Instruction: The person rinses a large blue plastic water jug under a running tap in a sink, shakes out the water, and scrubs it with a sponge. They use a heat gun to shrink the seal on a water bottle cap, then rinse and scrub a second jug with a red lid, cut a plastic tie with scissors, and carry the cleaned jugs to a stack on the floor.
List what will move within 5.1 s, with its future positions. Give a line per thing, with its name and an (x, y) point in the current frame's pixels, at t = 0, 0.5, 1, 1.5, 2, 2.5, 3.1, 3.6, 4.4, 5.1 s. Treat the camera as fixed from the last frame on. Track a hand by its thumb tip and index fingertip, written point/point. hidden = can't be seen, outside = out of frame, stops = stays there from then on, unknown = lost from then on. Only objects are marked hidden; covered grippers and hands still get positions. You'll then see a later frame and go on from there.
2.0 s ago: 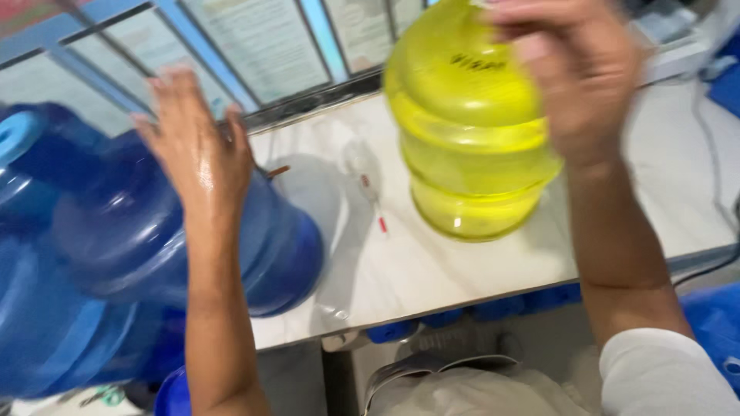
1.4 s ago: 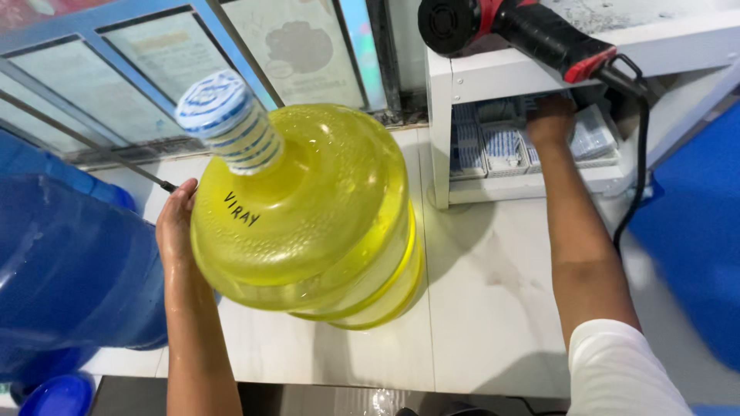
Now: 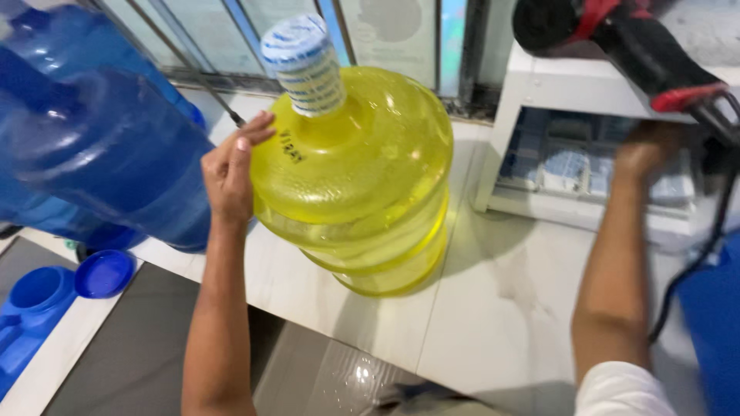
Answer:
white and blue printed shrink seal: hidden (428, 142) (191, 131) outside outside outside (24, 73) (25, 70) outside outside
red and black heat gun: (595, 35) (595, 35) (515, 56) (443, 75) (385, 90) (346, 90) (328, 73) (348, 47) (237, 56) (272, 63)
left hand: (243, 137)/(266, 129) (451, 142)/(463, 122) (258, 77)/(281, 72) (21, 86)/(28, 83) outside/(14, 18) (69, 15)/(80, 25) (123, 68)/(99, 47) (116, 40)/(117, 23) (112, 44)/(75, 26) (100, 67)/(96, 24)
right hand: (628, 110)/(628, 108) (512, 143)/(513, 117) (481, 22)/(476, 7) (396, 132)/(393, 117) (323, 189)/(326, 166) (266, 179)/(271, 164) (246, 142)/(251, 140) (290, 100)/(294, 106) (96, 102)/(119, 95) (151, 106)/(162, 101)

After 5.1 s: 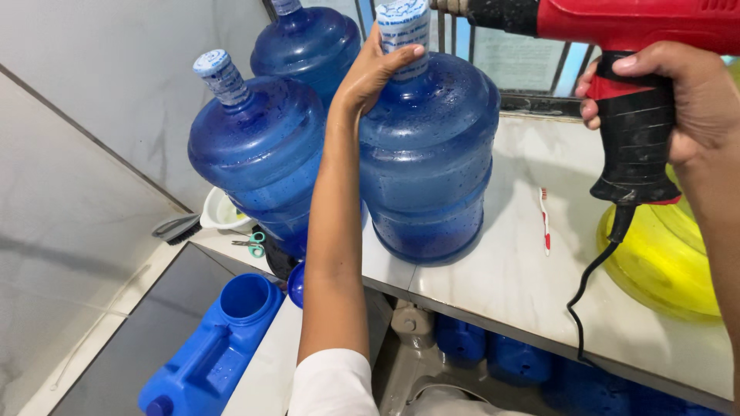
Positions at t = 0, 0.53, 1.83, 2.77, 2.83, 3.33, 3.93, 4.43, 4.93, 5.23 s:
red and black heat gun: (634, 46) (604, 80) (611, 106) outside outside hidden hidden hidden hidden hidden
blue rectangular jug with open wide mouth: (214, 352) (214, 352) (214, 352) (214, 352) (214, 352) (214, 352) (214, 352) (205, 362) (188, 356) (183, 357)
left hand: (420, 53)/(401, 13) (407, 71)/(389, 33) outside/(380, 9) (391, 65)/(390, 28) (429, 64)/(429, 26) (652, 79)/(654, 70) (458, 197)/(454, 184) (231, 322)/(224, 316) (155, 353)/(138, 362) (147, 369)/(138, 377)
right hand: (630, 69)/(594, 70) (598, 122)/(572, 124) (592, 151)/(569, 141) (713, 160)/(683, 144) outside outside (634, 198)/(608, 174) (311, 299)/(303, 293) (113, 290)/(108, 295) (127, 292)/(127, 302)

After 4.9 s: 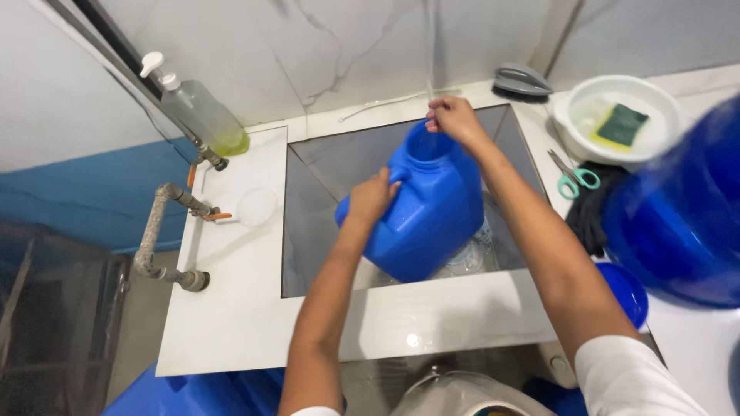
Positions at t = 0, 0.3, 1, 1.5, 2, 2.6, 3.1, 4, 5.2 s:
blue rectangular jug with open wide mouth: (419, 208) (414, 204) (427, 199) (376, 148) (309, 129) (327, 119) (320, 114) (479, 132) (454, 146)
orange valve lever: (219, 216) (219, 216) (219, 216) (219, 216) hidden hidden hidden (194, 198) (217, 215)
left hand: (403, 180)/(387, 172) (389, 185)/(377, 180) (422, 163)/(419, 173) (304, 213)/(321, 221) (176, 221)/(209, 208) (182, 208)/(203, 202) (184, 199)/(203, 188) (180, 169)/(187, 180) (241, 203)/(220, 199)
right hand: (432, 103)/(423, 103) (432, 110)/(424, 118) (420, 171)/(419, 137) (389, 91)/(401, 55) (416, 49)/(430, 41) (433, 33)/(455, 35) (443, 22)/(453, 22) (441, 174)/(434, 172) (438, 179)/(431, 172)

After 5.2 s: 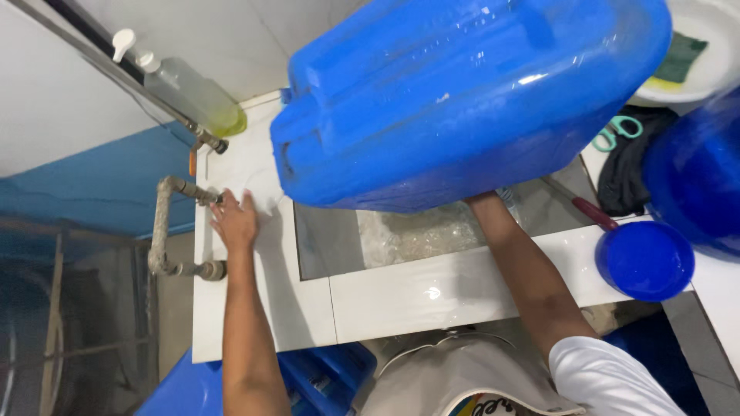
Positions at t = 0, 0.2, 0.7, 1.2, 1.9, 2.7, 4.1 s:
blue rectangular jug with open wide mouth: (462, 104) (400, 96) (444, 99) (444, 187) (389, 189) (318, 192) (606, 282)
round dark blue lid: (645, 260) (645, 260) (645, 260) (645, 260) (595, 177) (433, 69) outside
left hand: (242, 187)/(221, 184) (265, 139)/(279, 124) (249, 140)/(269, 120) (439, 158)/(437, 153) (365, 190)/(357, 185) (245, 186)/(227, 206) (499, 168)/(476, 144)
right hand: (447, 142)/(439, 134) (428, 137)/(419, 130) (520, 117)/(513, 104) (455, 166)/(455, 134) (563, 211)/(574, 198) (443, 103)/(427, 101) outside

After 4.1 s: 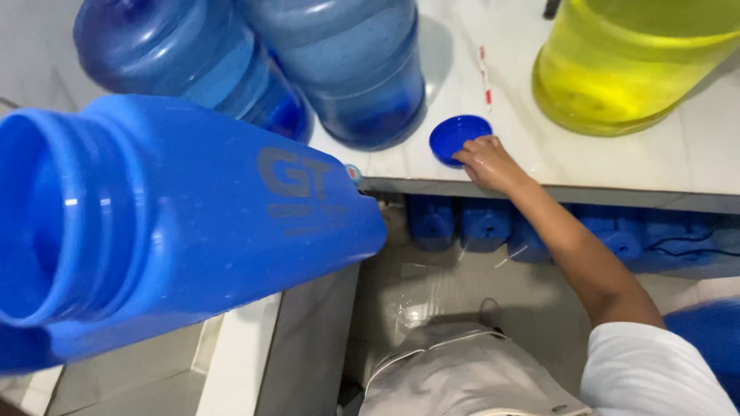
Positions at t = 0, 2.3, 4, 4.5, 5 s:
blue rectangular jug with open wide mouth: (179, 225) hidden outside stops
right hand: (466, 167)/(455, 160) outside unknown

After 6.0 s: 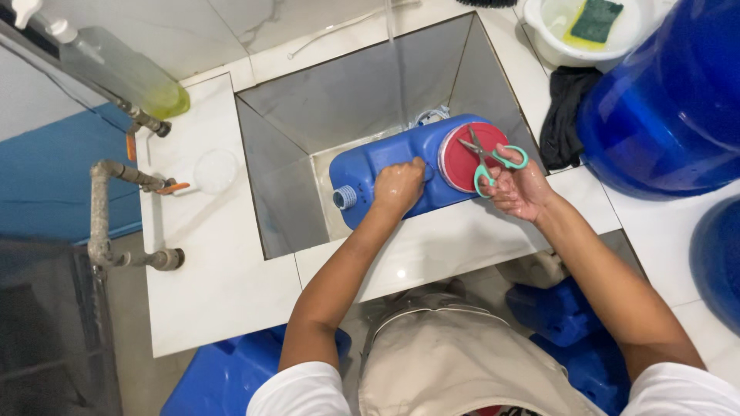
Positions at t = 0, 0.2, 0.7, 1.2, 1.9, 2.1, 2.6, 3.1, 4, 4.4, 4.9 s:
blue rectangular jug with red lid: (416, 171) (415, 171) (415, 174) (413, 174) (413, 168) (394, 164) (363, 142) (357, 129) (369, 126) stops
scissors with mint green handles: (489, 161) (483, 157) (473, 105) (439, 138) (444, 105) (487, 94) (389, 32) (452, 77) (439, 139) (434, 126) (422, 140)
clear plastic lid seal band: (444, 159) (444, 159) (443, 161) (443, 167) (443, 161) (485, 162) (438, 54) (471, 134) hidden hidden hidden
left hand: (417, 174)/(414, 173) (417, 173)/(415, 172) (418, 170)/(415, 169) (420, 174)/(418, 174) (417, 176)/(412, 177) (396, 174)/(389, 171) (350, 115)/(351, 118) (345, 68)/(345, 74) (356, 80)/(361, 90) (361, 92)/(366, 99) (372, 98)/(377, 105)
right hand: (500, 145)/(490, 184) (494, 138)/(485, 176) (462, 111)/(472, 110) (459, 139)/(455, 125) (457, 111)/(457, 99) (499, 88)/(501, 81) (406, 35)/(408, 28) (444, 89)/(461, 104) (451, 118)/(434, 156) (430, 141)/(437, 120) (432, 151)/(432, 136)

